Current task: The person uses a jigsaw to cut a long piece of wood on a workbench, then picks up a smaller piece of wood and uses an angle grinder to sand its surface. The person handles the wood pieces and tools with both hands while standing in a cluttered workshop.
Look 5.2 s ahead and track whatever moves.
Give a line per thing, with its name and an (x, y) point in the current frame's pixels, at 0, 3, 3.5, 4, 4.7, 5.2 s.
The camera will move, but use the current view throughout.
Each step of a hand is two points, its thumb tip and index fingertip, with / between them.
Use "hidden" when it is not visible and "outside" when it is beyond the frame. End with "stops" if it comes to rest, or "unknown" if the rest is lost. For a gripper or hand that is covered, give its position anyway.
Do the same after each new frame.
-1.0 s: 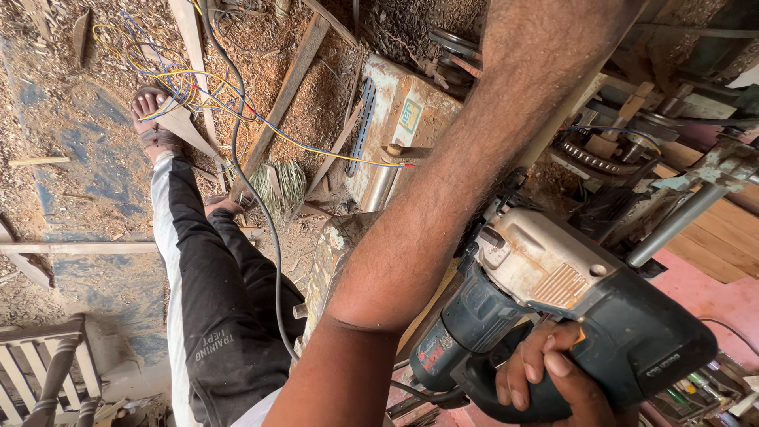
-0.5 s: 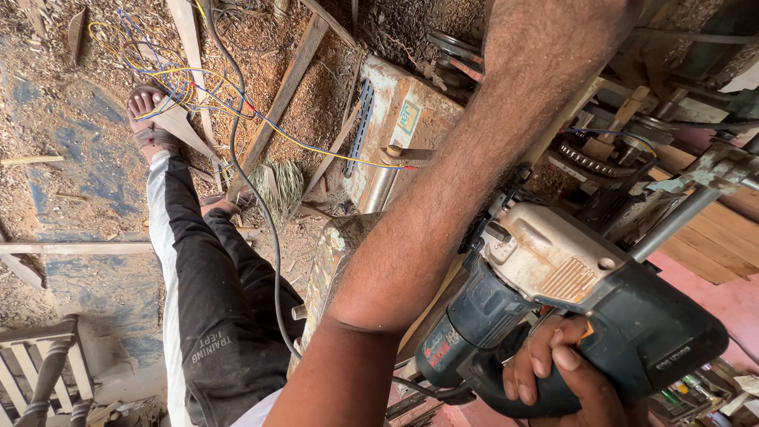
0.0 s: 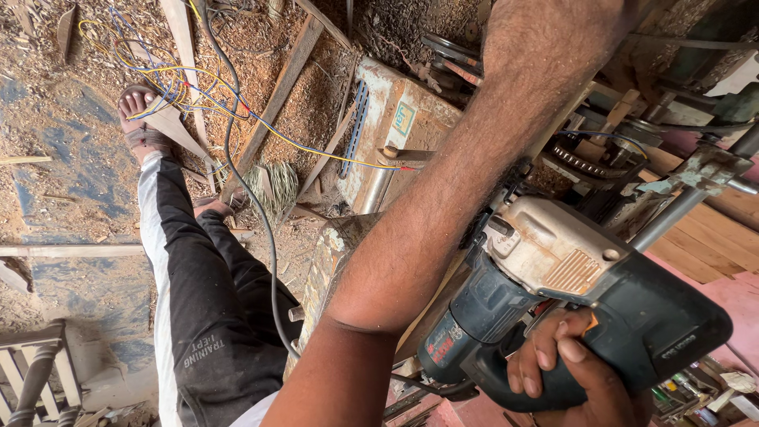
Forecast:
blue and silver corded jigsaw: (569, 294) (527, 318) (534, 312) (539, 308) (546, 299) (554, 295)
long wooden plank with a notched end: (489, 213) hidden hidden hidden (471, 219) (470, 218)
right hand: (578, 342)/(569, 320) (530, 361)/(533, 340) (540, 354)/(541, 334) (546, 351)/(544, 330) (555, 341)/(552, 318) (561, 340)/(558, 318)

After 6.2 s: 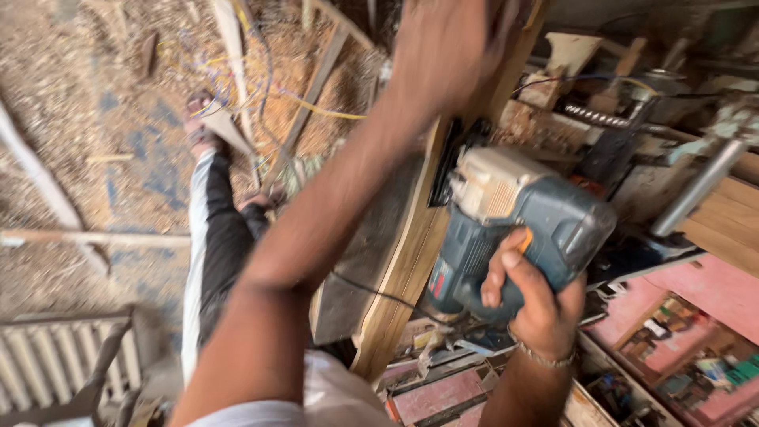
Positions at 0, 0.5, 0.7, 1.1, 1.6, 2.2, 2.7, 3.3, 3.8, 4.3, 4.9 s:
blue and silver corded jigsaw: (510, 225) (498, 214) (496, 214) (507, 210) (512, 208) (527, 194) (535, 186) (534, 173) (540, 160) (543, 148) (551, 144)
long wooden plank with a notched end: (436, 196) (436, 196) (429, 194) (434, 189) (438, 202) (443, 184) (444, 183) (442, 185) (445, 181) stops
left hand: (507, 4)/outside (401, 357)/(422, 343) (398, 316)/(416, 304) (411, 326)/(412, 324) (413, 328)/(412, 324) (415, 326)/(414, 317) (415, 327)/(413, 317) (409, 324)/(412, 316) (411, 323)/(414, 315) (414, 322)/(424, 312) (412, 324)/(421, 311)
right hand: (514, 256)/(512, 241) (505, 241)/(504, 229) (503, 234)/(502, 224) (512, 242)/(520, 232) (531, 238)/(535, 225) (541, 225)/(543, 213) (551, 213)/(552, 203) (555, 197)/(556, 186) (563, 179)/(563, 173) (568, 173)/(568, 163) (576, 164)/(575, 155)

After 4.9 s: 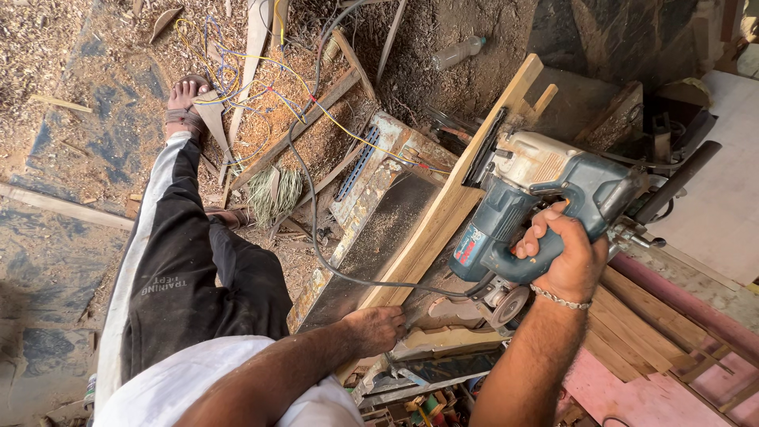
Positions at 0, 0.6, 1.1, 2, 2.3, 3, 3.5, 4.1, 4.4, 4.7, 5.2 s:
blue and silver corded jigsaw: (541, 199) (522, 221) (527, 215) (541, 204) (546, 202) (550, 194) (530, 226) (542, 193) (552, 186) (560, 181) (564, 174)
long wooden plank with a notched end: (448, 209) (431, 219) (436, 220) (445, 216) (447, 216) (449, 216) (443, 221) (445, 213) stops
left hand: (369, 342)/(379, 331) (365, 352)/(368, 344) (364, 356)/(371, 345) (368, 357)/(374, 346) (367, 359)/(373, 347) (363, 355)/(375, 347) (370, 356)/(379, 346) (372, 358)/(379, 344) stops
right hand: (556, 217)/(555, 211) (529, 240)/(525, 232) (536, 236)/(537, 231) (558, 224)/(557, 218) (561, 221)/(561, 215) (565, 221)/(563, 212) (540, 248)/(539, 243) (559, 218)/(557, 214) (569, 213)/(567, 208) (575, 208)/(573, 207) (583, 198)/(578, 197)

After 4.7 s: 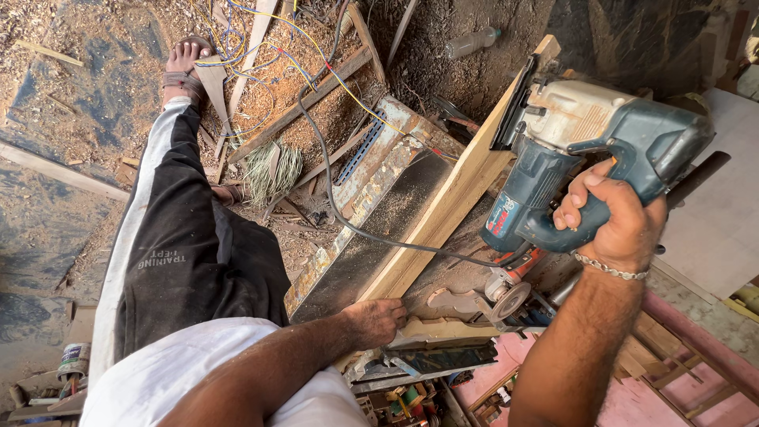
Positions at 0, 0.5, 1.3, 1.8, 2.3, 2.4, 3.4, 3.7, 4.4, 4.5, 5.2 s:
blue and silver corded jigsaw: (586, 152) (591, 146) (603, 132) (608, 118) (621, 98) (622, 121) outside outside outside outside (478, 412)
slender curved wooden piece: hidden hidden hidden hidden hidden hidden (451, 244) (471, 290) (443, 200) (441, 202) (401, 220)
left hand: (371, 335)/(376, 324) (373, 334)/(376, 321) (378, 335)/(385, 322) (382, 332)/(390, 320) (373, 334)/(384, 319) (375, 332)/(387, 321) (342, 338)/(378, 323) (348, 364)/(341, 341) (391, 280)/(417, 252) (389, 281)/(413, 258) (378, 299)/(395, 273)
right hand: (599, 179)/(596, 179) (608, 170)/(603, 169) (621, 155)/(617, 154) (627, 146)/(626, 144) (645, 122)/(632, 104) (640, 153)/(636, 130) outside outside outside outside outside/(475, 417)

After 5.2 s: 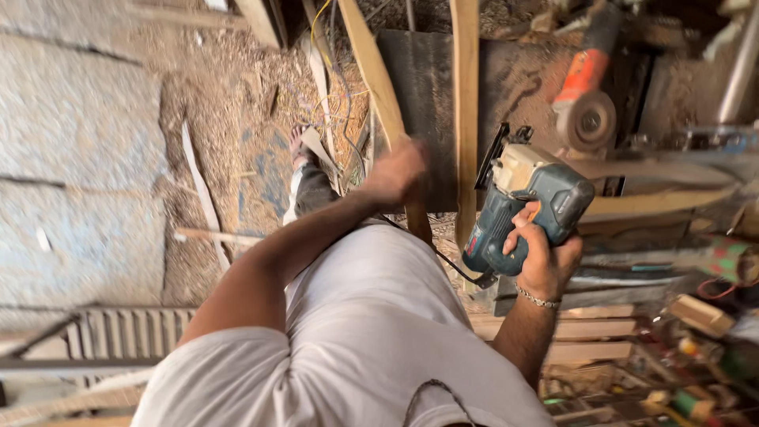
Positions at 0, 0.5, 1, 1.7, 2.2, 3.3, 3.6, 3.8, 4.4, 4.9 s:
blue and silver corded jigsaw: (524, 202) (488, 100) (433, 28) (429, 34) (428, 31) (434, 23) (432, 21) stops
slender curved wooden piece: (382, 95) (399, 80) (396, 80) (382, 70) (388, 74) (388, 79) (388, 81) (387, 81) (389, 86) (391, 89)
left hand: (426, 180)/(427, 153) (430, 89)/(379, 44) (432, 100)/(386, 51) (423, 109)/(385, 51) (429, 113)/(390, 53) (430, 120)/(394, 58) (430, 122)/(394, 60) (432, 122)/(394, 61) (434, 126)/(398, 65) (436, 128)/(400, 68)
right hand: (526, 222)/(528, 210) (487, 121)/(488, 111) (441, 40)/(438, 32) (442, 40)/(442, 41) (443, 35)/(443, 35) (449, 28)/(449, 27) (447, 27)/(447, 28) (449, 25)/(448, 25) (451, 22)/(450, 20) (451, 23)/(452, 18)

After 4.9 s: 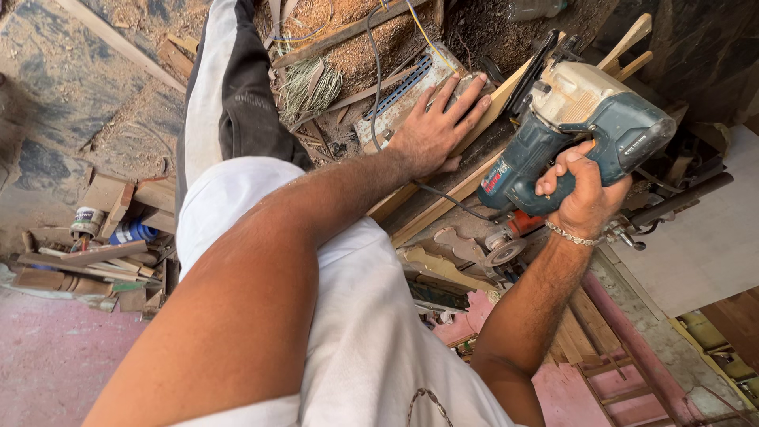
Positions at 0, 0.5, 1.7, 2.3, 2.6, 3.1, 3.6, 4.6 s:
blue and silver corded jigsaw: (572, 128) (557, 144) (580, 129) (588, 141) (531, 276) outside outside outside
slender curved wooden piece: (473, 132) (472, 136) (472, 140) (467, 150) (480, 179) (392, 386) (392, 386) (401, 382)
left hand: (454, 171)/(488, 97) (455, 172)/(488, 97) (454, 173)/(487, 102) (456, 169)/(487, 97) (475, 147)/(486, 84) (288, 212)/(281, 183) (273, 242)/(255, 227) (341, 298)/(363, 287)
right hand: (576, 156)/(580, 150) (563, 168)/(561, 167) (583, 153)/(583, 151) (592, 162)/(592, 146) (537, 302)/(544, 285) outside outside/(354, 424) outside

